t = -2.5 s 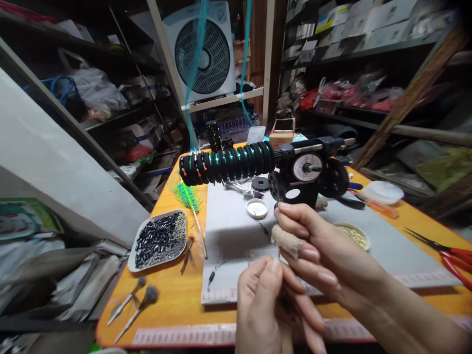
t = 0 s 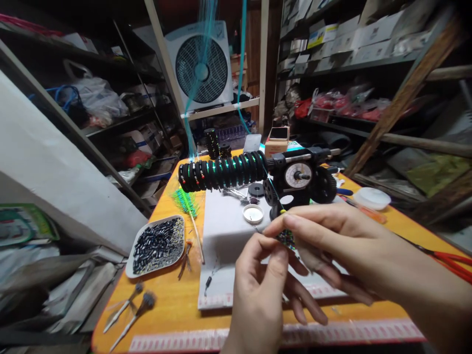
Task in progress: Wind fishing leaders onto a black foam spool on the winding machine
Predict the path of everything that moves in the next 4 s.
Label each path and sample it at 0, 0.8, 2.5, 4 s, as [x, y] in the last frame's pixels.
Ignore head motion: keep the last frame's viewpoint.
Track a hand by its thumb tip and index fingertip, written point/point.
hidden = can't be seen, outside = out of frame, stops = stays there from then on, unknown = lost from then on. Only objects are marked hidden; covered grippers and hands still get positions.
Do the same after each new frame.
fishing leader with black sinker: [283, 265] [284, 283] [294, 338] [290, 297]
left hand: [282, 244]/[290, 255] [278, 248]/[285, 262] [274, 304]/[288, 279] [297, 293]/[295, 301]
right hand: [285, 217]/[270, 242] [281, 215]/[295, 247] [280, 216]/[299, 248] [290, 219]/[312, 255]

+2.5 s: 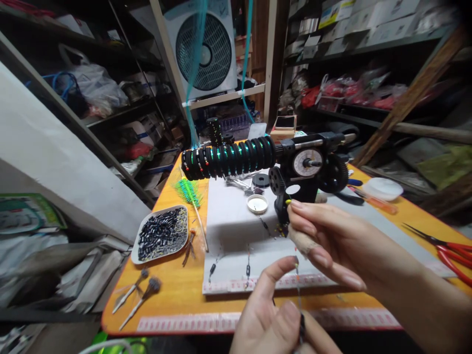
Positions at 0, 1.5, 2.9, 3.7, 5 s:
fishing leader with black sinker: [302, 323] [299, 284] [304, 267] [302, 261] [299, 267]
left hand: [281, 290]/[293, 267] [307, 279]/[303, 288] [299, 254]/[299, 277] [304, 245]/[302, 266] [295, 250]/[293, 266]
right hand: [289, 203]/[309, 235] [301, 205]/[323, 243] [302, 206]/[324, 245] [300, 208]/[322, 253] [298, 211]/[314, 248]

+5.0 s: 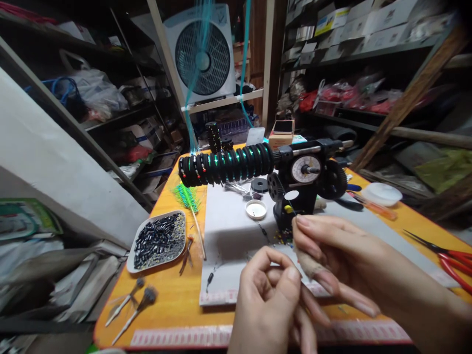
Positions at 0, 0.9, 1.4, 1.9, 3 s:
fishing leader with black sinker: [299, 280] [294, 269] hidden hidden hidden
left hand: [294, 262]/[292, 278] [291, 259]/[294, 277] [279, 269]/[268, 243] unknown
right hand: [296, 221]/[313, 260] [289, 216]/[295, 252] [237, 140]/[245, 152] [241, 155]/[245, 154] unknown

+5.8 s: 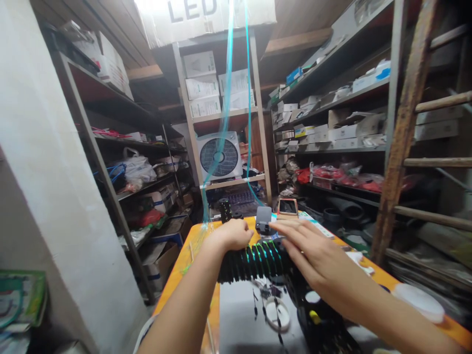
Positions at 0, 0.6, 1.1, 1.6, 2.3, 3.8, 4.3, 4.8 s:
fishing leader with black sinker: [279, 321] [279, 321] [279, 321] [278, 314] [271, 305] [276, 328] [272, 344] [267, 328]
left hand: [257, 233]/[249, 233] [260, 238]/[258, 248] [259, 232]/[257, 240] [260, 232]/[259, 240] [260, 233]/[258, 240] stops
right hand: [286, 244]/[271, 237] [264, 236]/[269, 242] [292, 276]/[281, 278] [277, 291]/[276, 295] [280, 299]/[281, 302] [280, 293]/[278, 295] [280, 308]/[279, 317] [286, 248]/[271, 237]

